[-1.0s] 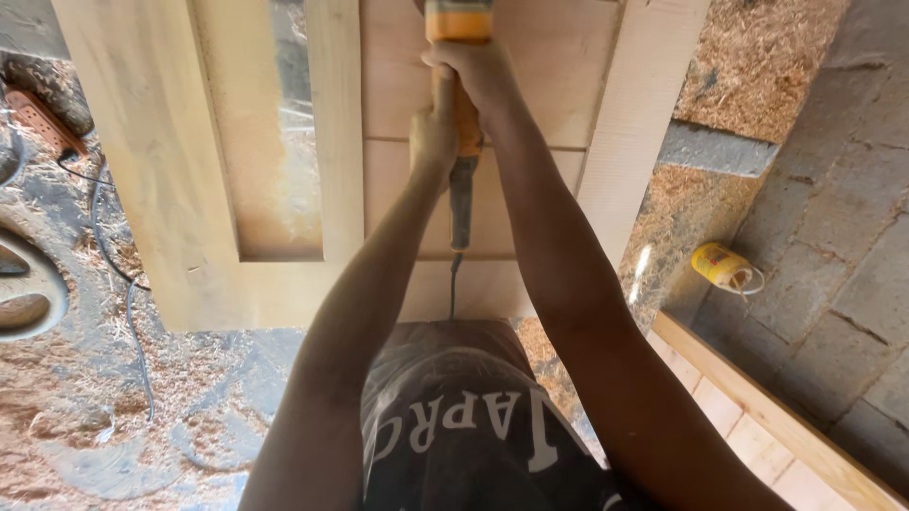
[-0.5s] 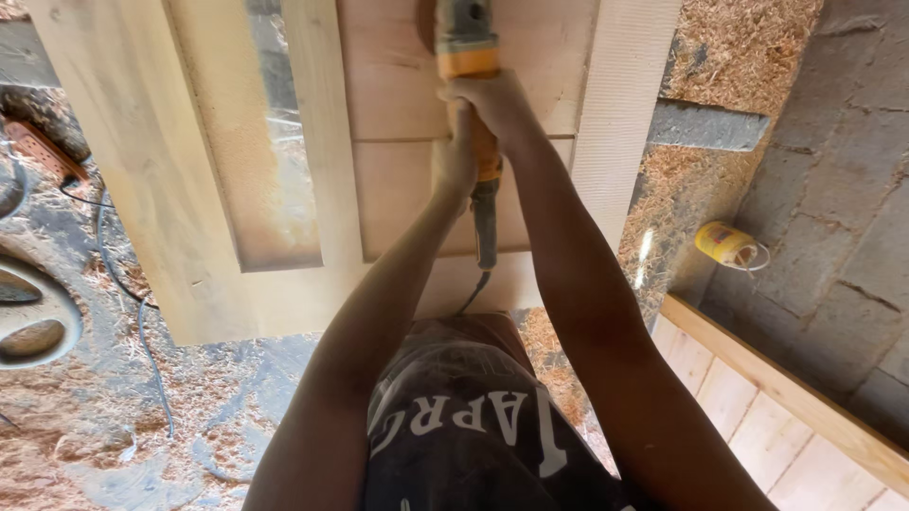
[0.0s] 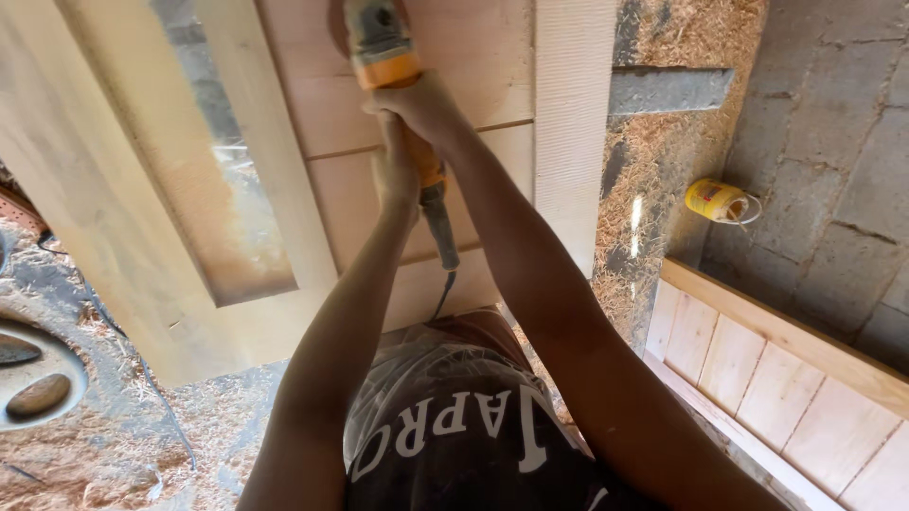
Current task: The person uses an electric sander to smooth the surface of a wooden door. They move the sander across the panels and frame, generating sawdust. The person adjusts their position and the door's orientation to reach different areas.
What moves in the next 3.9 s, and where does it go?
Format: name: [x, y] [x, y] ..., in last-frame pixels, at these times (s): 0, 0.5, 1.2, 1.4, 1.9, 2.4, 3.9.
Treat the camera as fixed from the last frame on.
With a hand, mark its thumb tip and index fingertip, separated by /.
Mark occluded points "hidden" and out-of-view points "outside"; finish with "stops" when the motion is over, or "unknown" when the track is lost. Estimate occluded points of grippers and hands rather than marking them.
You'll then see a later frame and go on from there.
orange and grey electric sander: [406, 114] [514, 77] [513, 155] [517, 172] [515, 101] [513, 176] [500, 198]
left hand: [391, 115]/[429, 145] [501, 73]/[499, 127] [500, 158]/[504, 184] [503, 175]/[506, 200] [496, 88]/[506, 119] [497, 180]/[503, 201] [483, 200]/[489, 226]
right hand: [374, 105]/[381, 98] [493, 56]/[495, 57] [498, 146]/[501, 141] [502, 165]/[504, 159] [503, 77]/[513, 60] [502, 164]/[506, 160] [495, 189]/[496, 184]

